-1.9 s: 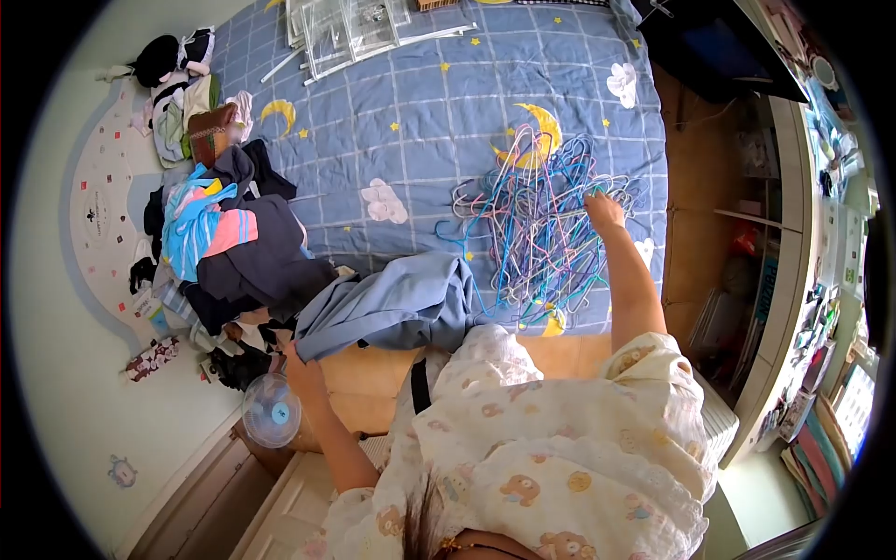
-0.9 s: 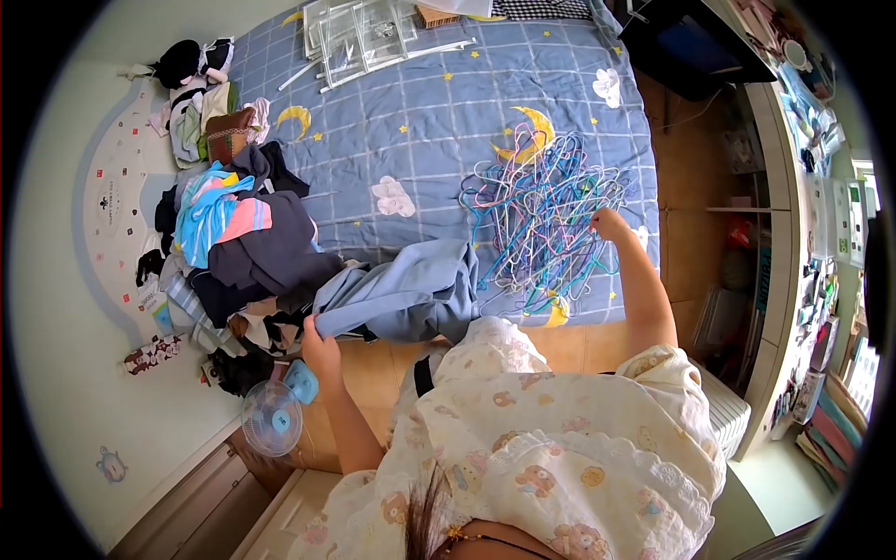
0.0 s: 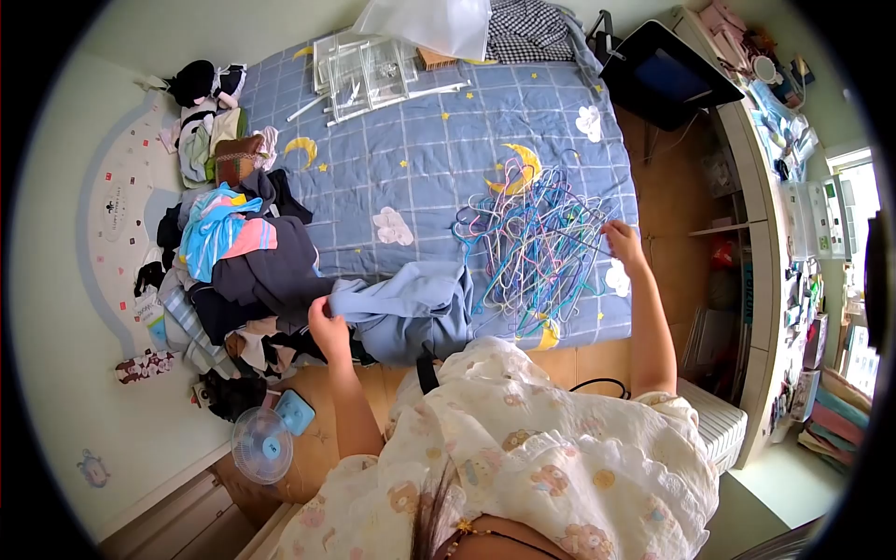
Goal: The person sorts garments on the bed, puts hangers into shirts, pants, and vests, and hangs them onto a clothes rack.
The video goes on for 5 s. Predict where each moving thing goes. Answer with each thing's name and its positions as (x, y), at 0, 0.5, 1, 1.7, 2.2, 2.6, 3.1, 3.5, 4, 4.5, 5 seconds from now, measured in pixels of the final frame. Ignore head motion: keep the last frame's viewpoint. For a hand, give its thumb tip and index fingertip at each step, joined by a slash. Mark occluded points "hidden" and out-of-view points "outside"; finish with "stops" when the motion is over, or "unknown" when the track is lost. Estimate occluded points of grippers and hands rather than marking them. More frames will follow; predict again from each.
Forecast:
light blue blazer: (409, 311) (420, 353) (383, 381) (363, 355) (363, 394) (359, 458) (346, 411) (322, 437) (326, 481) (328, 488) (324, 470)
purple hanger: (574, 232) (482, 290) (440, 330) (426, 356) (420, 387) (423, 393) (404, 342) (314, 347) (291, 376) (303, 373) (342, 362)
left hand: (335, 310)/(327, 297) (395, 338)/(402, 314) (320, 366)/(334, 351) (270, 308)/(277, 292) (305, 373)/(299, 364) (328, 483)/(312, 493) (284, 501)/(258, 502) (214, 472)/(202, 482) (245, 484)/(229, 481) (225, 503)/(213, 496) (214, 492)/(202, 479)
right hand: (605, 226)/(600, 234) (413, 301)/(417, 308) (491, 347)/(512, 334) (480, 462)/(472, 455) (426, 477)/(418, 468) (434, 481)/(431, 480) (408, 420)/(430, 417) (462, 410)/(468, 402) outside outside (423, 527)/(412, 532)

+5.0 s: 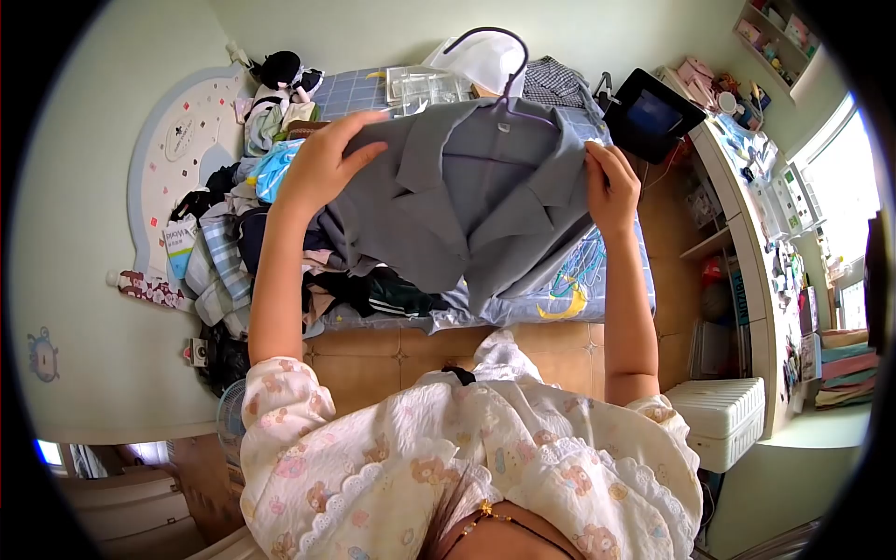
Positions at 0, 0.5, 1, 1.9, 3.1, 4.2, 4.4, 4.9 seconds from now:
light blue blazer: (465, 207) (469, 231) (470, 63) (452, 116) (356, 168) stops
purple hanger: (504, 123) (526, 204) (517, 253) (453, 170) stops
navy cardigan with white trim: (253, 238) (253, 238) (253, 238) (253, 238) (253, 238) (270, 215) (253, 200) (239, 225)
left hand: (381, 136)/(384, 116) (387, 225)/(381, 216) (404, 229)/(397, 223) (424, 237)/(411, 222) (268, 239)/(267, 249) (297, 264)/(280, 259) (289, 242)/(272, 229) (262, 242)/(254, 233)
right hand: (589, 153)/(586, 144) (597, 221)/(595, 214) (578, 218)/(575, 211) (495, 194)/(496, 182) (431, 263)/(428, 266) (257, 208)/(261, 205) (231, 197)/(230, 191) (204, 198)/(203, 194)

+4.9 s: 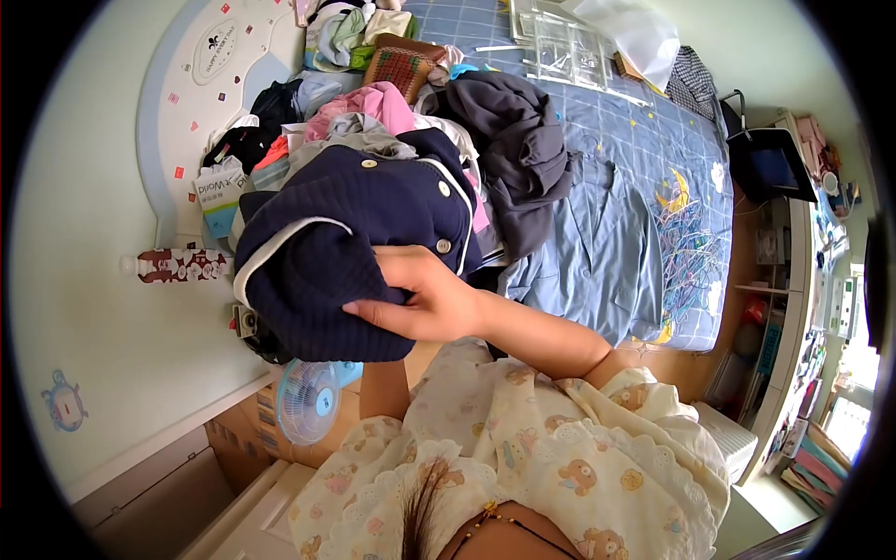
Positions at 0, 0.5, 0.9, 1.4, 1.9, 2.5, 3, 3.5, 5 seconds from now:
navy cardigan with white trim: (357, 245) (445, 185) (464, 210) (463, 253) (459, 260) (449, 270) (595, 245) (570, 254) (664, 289)
left hand: (397, 274)/(381, 257) (310, 243)/(300, 228) (339, 236)/(334, 219) (470, 285)/(459, 266) (393, 260)/(410, 248) (400, 379)/(388, 367) (460, 247)/(463, 208) (592, 231)/(599, 227) (598, 254)/(595, 263)
right hand: (358, 310)/(355, 300) (569, 142)/(561, 143) (594, 184)/(591, 188) (494, 318)/(494, 306) (521, 309)/(515, 302) (541, 248)/(528, 239) (703, 305)/(702, 261) (673, 313)/(662, 284) (815, 311)/(822, 286)

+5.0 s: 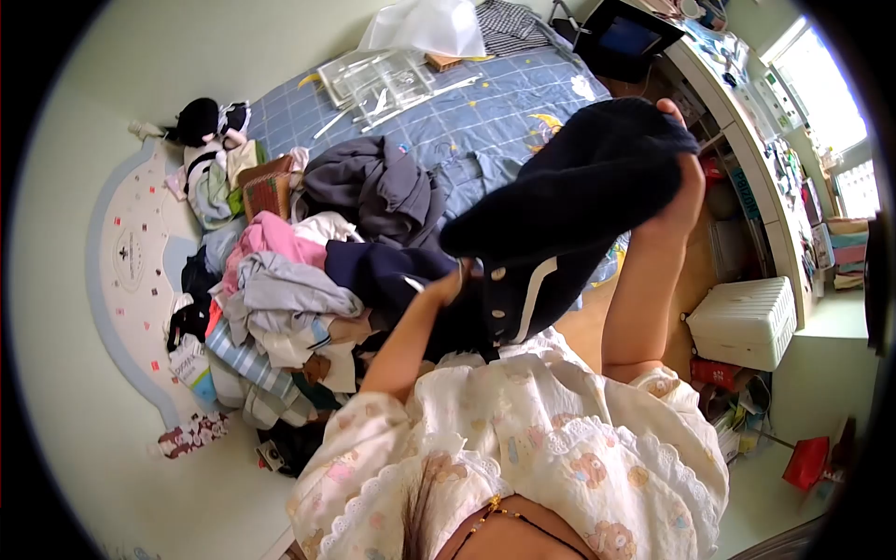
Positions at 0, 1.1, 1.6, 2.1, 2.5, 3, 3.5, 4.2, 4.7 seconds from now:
navy cardigan with white trim: (539, 238) (497, 244) (591, 307) (696, 395) (657, 338) (579, 260) (573, 231) (568, 217) (571, 224)
left hand: (471, 248)/(484, 255) (477, 243)/(465, 222) (461, 355)/(442, 343) (577, 442)/(602, 485) (575, 354)/(564, 325) (537, 274)/(519, 263) (535, 255)/(519, 253) (532, 234)/(515, 231) (535, 249)/(521, 244)
right hand: (667, 135)/(654, 100) (536, 238)/(516, 250) (656, 212)/(651, 203) (782, 265)/(790, 252) (720, 259)/(718, 251) (613, 231)/(610, 229) (612, 187)/(608, 173) (608, 163)/(606, 166) (589, 177)/(586, 177)

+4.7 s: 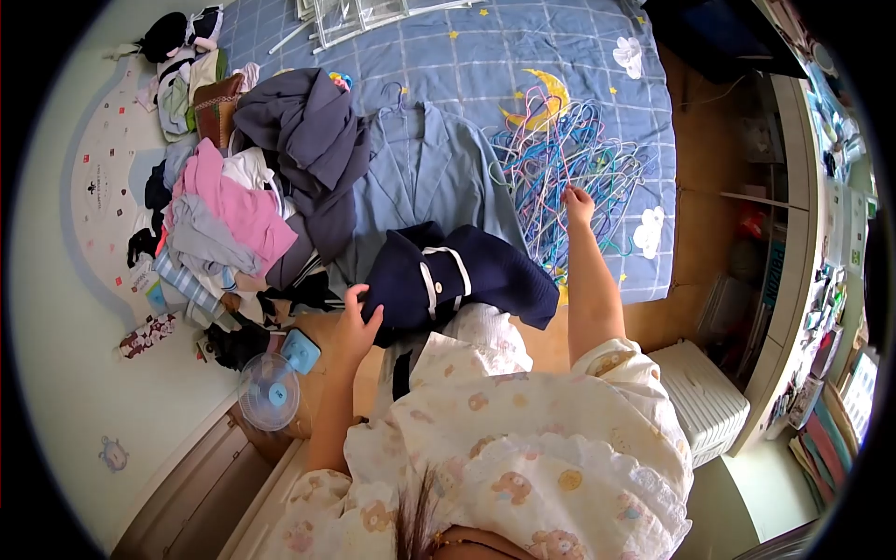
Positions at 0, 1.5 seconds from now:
navy cardigan with white trim: (455, 280) (420, 303)
left hand: (380, 307)/(370, 291) (350, 317)/(344, 316)
right hand: (566, 186)/(564, 183) (524, 268)/(534, 277)

